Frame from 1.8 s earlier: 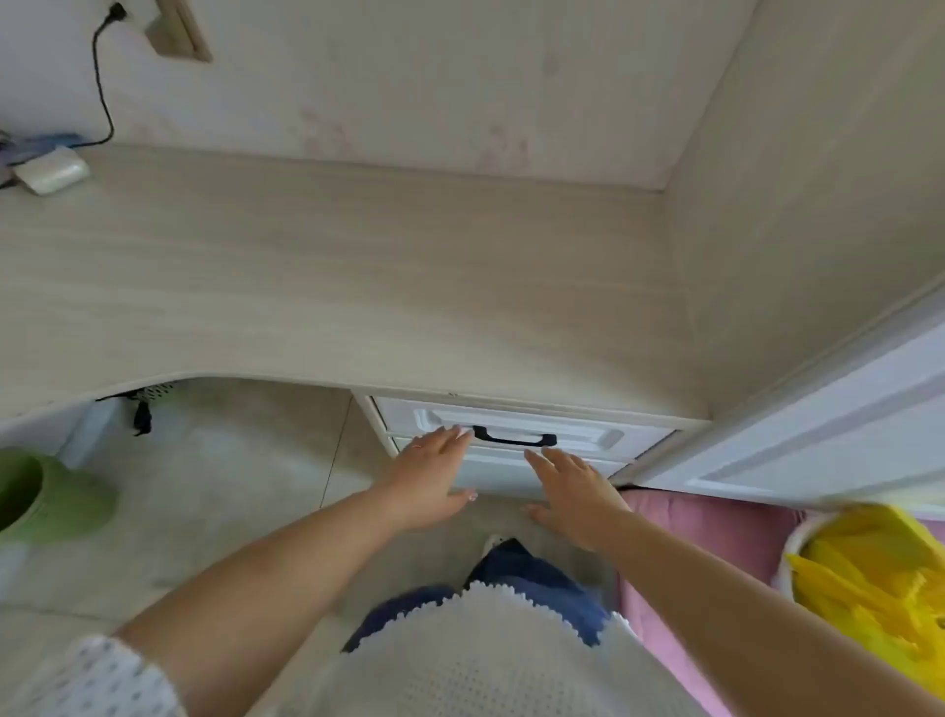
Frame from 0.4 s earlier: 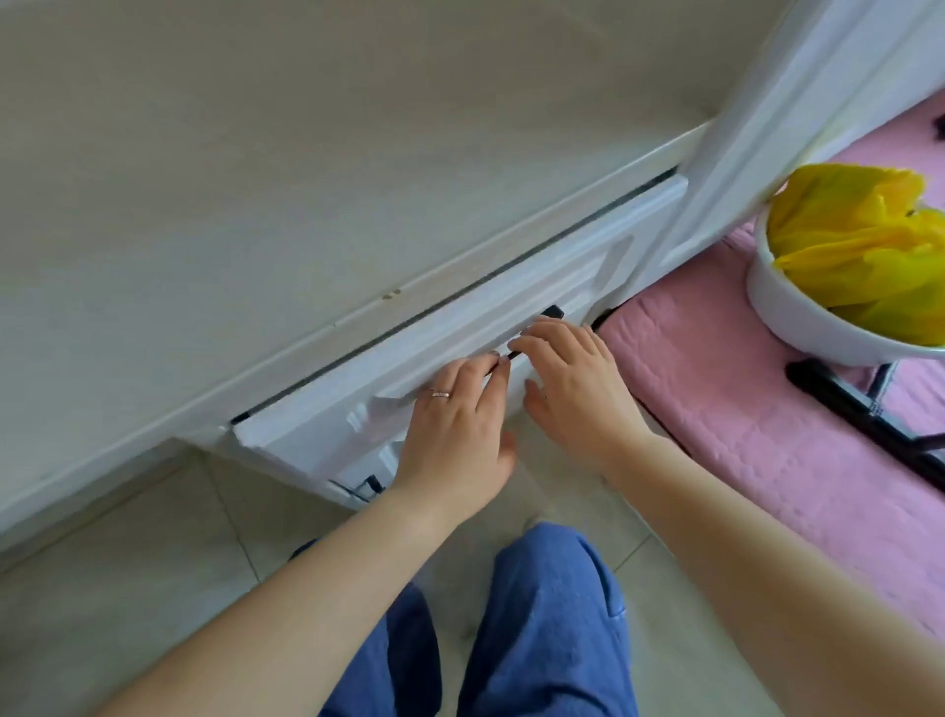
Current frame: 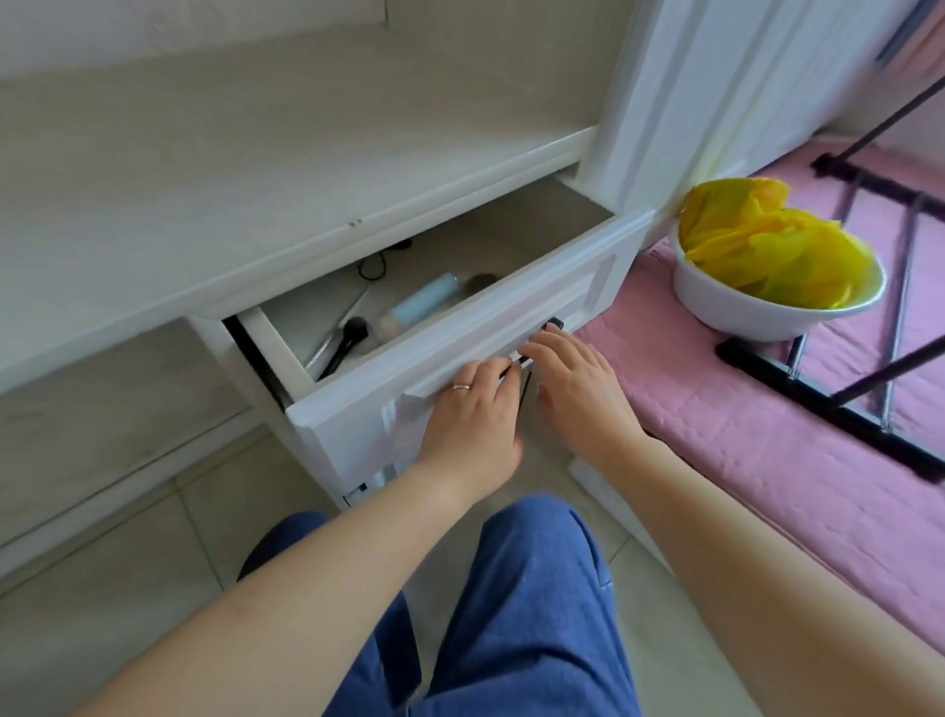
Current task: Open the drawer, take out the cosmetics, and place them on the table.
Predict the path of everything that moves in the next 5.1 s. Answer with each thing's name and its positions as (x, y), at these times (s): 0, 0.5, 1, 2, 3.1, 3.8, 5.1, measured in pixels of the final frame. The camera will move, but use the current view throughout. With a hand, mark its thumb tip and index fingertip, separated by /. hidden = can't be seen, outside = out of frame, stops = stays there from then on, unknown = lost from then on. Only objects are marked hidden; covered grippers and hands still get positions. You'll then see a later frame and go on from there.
white drawer with black handle: (458, 325) (505, 371) (514, 392) (507, 430) (516, 395) stops
pink lip gloss tube: hidden hidden hidden hidden (521, 480) (520, 429) outside
round white powder compact: (480, 284) (480, 284) (480, 284) (480, 284) (583, 381) (564, 360) outside
left hand: (510, 425)/(514, 359) (598, 512)/(598, 427) (666, 563)/(654, 507) (565, 526)/(551, 492) (541, 468)/(505, 473) (504, 433)/(483, 435) outside
right hand: (549, 396)/(525, 353) (618, 476)/(600, 421) (668, 430)/(652, 397) (635, 456)/(597, 443) (589, 399)/(576, 350) (572, 375)/(583, 337) outside

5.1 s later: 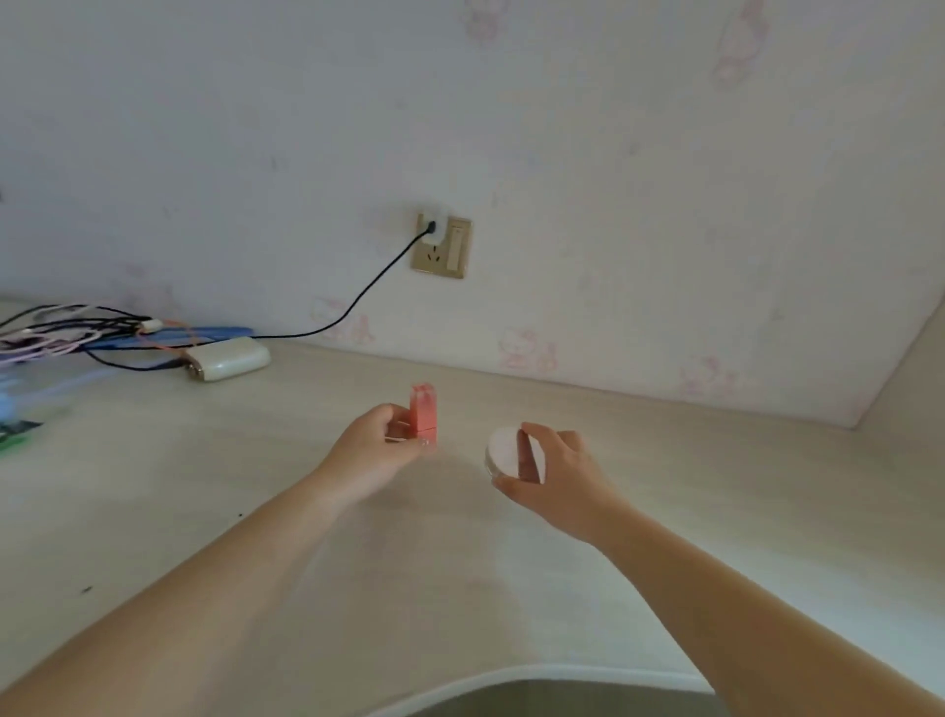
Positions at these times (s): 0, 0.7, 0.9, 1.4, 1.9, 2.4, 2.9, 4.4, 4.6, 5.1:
pink lip gloss tube: (424, 414) (387, 382) (381, 375) (379, 391) (377, 389) hidden hidden hidden hidden hidden
round white powder compact: (515, 455) (449, 394) (442, 394) (420, 403) (422, 401) (437, 405) stops
left hand: (426, 442)/(423, 427) (377, 379)/(373, 372) (374, 368)/(367, 364) (387, 377)/(388, 357) (392, 402)/(353, 350) (468, 332)/(466, 319) outside outside outside outside
right hand: (493, 475)/(518, 424) (429, 401)/(458, 377) (424, 402)/(451, 376) (404, 412)/(428, 381) (404, 411)/(434, 376) (514, 399)/(525, 373) outside outside outside outside

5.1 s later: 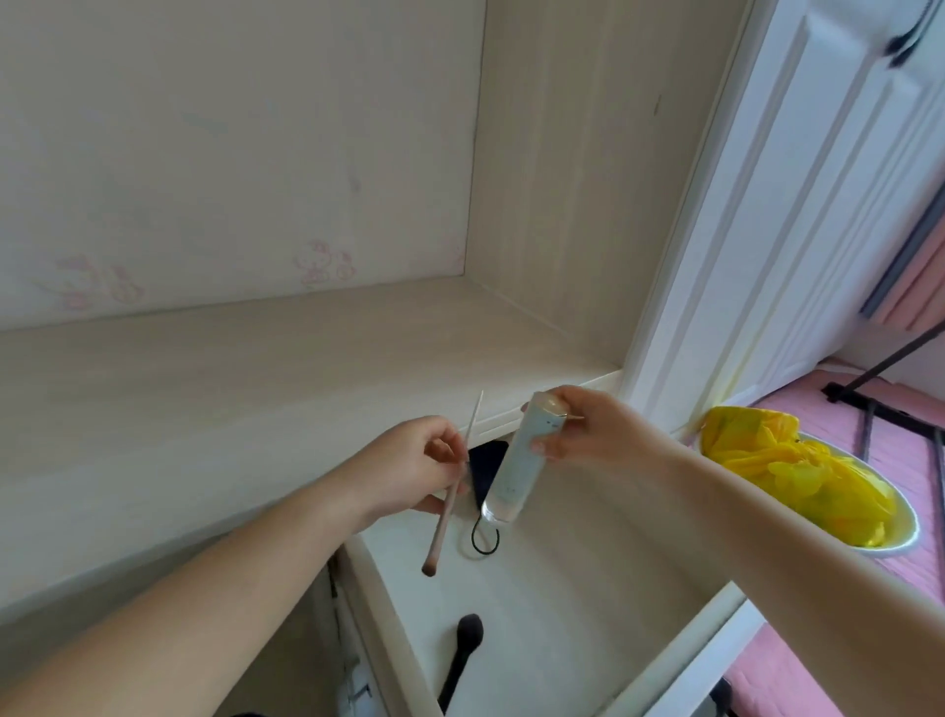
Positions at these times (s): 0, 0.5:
light blue cosmetic bottle: (521, 458) (211, 321)
thin pale eyeshadow brush: (453, 485) (173, 348)
left hand: (461, 462)/(468, 461) (161, 340)/(220, 327)
right hand: (524, 449)/(524, 417) (287, 310)/(271, 275)

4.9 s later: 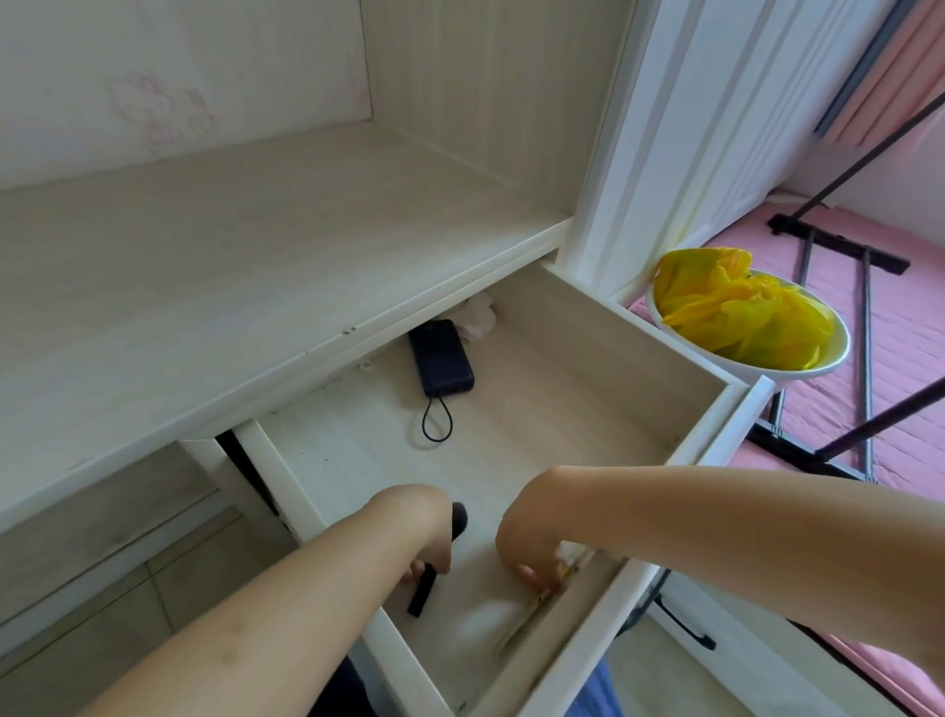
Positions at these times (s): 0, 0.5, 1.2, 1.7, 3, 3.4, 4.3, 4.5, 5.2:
white drawer with black handle: (509, 473) (509, 473) (509, 473) (509, 473) (509, 473) (509, 473) (536, 472) (518, 470) (503, 448)
black powder brush: (437, 559) (448, 481) (33, 245) outside outside stops
slim clear and gold makeup pencil: (543, 603) (459, 498) (309, 309) (73, 264) (55, 266) (34, 262) stops
left hand: (439, 559)/(427, 555) (457, 486)/(454, 492) (136, 255)/(146, 272) outside outside outside (671, 580)/(644, 483) (660, 618)/(653, 515) (602, 554)/(602, 509)

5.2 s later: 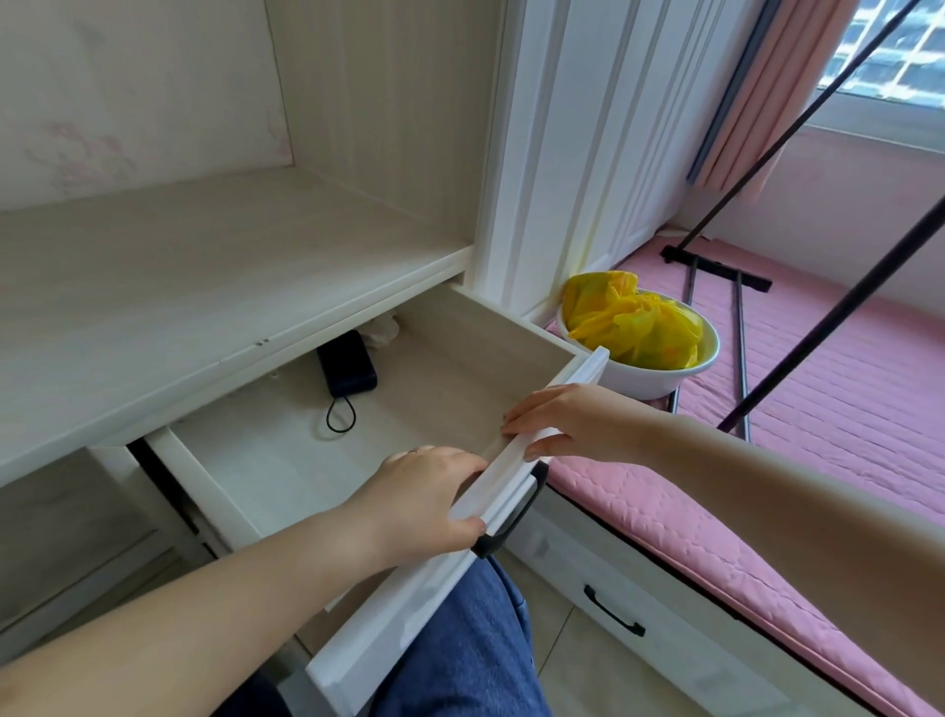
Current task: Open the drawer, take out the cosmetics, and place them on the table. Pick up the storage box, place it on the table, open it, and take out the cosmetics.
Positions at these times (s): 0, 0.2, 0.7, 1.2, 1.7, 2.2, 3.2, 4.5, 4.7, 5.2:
white drawer with black handle: (413, 444) (396, 441) (365, 436) (337, 411) (329, 377) (311, 377) (311, 377) (311, 377) hidden hidden
left hand: (490, 514)/(493, 481) (464, 491)/(465, 462) (391, 430)/(349, 332) (342, 398)/(292, 288) (304, 369)/(268, 280) (287, 363)/(269, 281) (14, 66)/outside unknown
right hand: (523, 449)/(498, 426) (499, 432)/(478, 411) (431, 393)/(387, 327) (381, 365)/(315, 291) (349, 351)/(304, 277) (341, 349)/(310, 282) (98, 68)/(104, 45) unknown

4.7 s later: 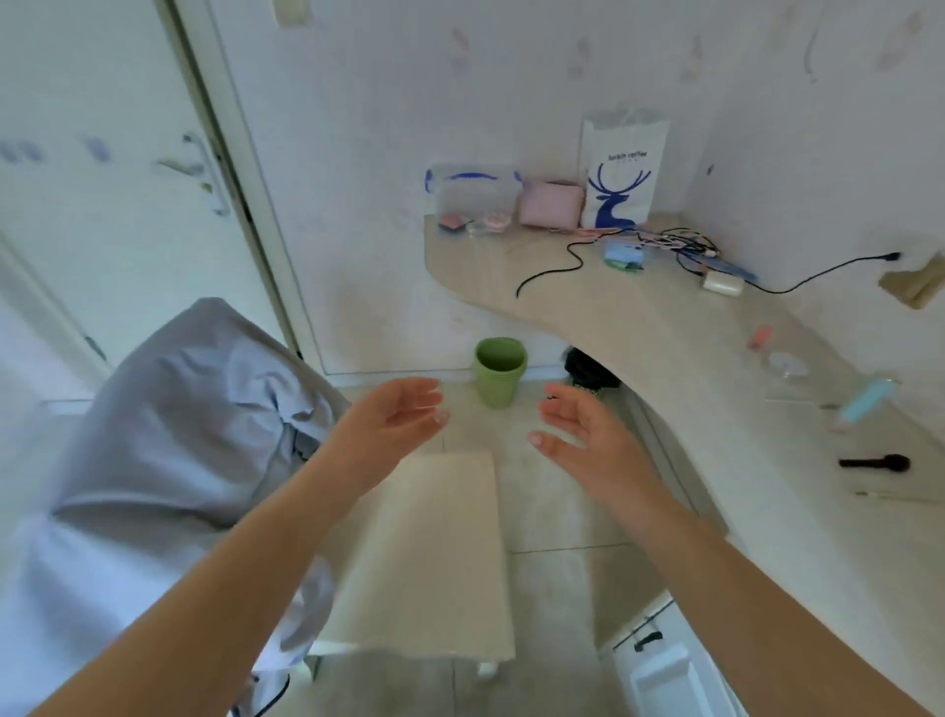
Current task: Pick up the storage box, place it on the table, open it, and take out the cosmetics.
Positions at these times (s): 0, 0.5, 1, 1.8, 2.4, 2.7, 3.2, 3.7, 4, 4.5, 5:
clear storage box with blue handle: (474, 200) (474, 200) (474, 200) (474, 200) (474, 200) (474, 200) (474, 200) (474, 200) (466, 207) (471, 221) (467, 219)
left hand: (443, 414)/(440, 386) outside outside outside (94, 209)/(109, 201) (205, 188)/(220, 182) (323, 174)/(334, 171) (403, 166)/(408, 168) (426, 173)/(420, 176) (429, 183)/(424, 186) (423, 174)/(421, 176)
right hand: (526, 435)/(539, 388) outside outside outside (117, 223)/(130, 209) (223, 198)/(237, 190) (343, 181)/(351, 172) (421, 171)/(430, 164) (476, 165)/(485, 160) (503, 183)/(514, 178) (499, 185)/(511, 181)

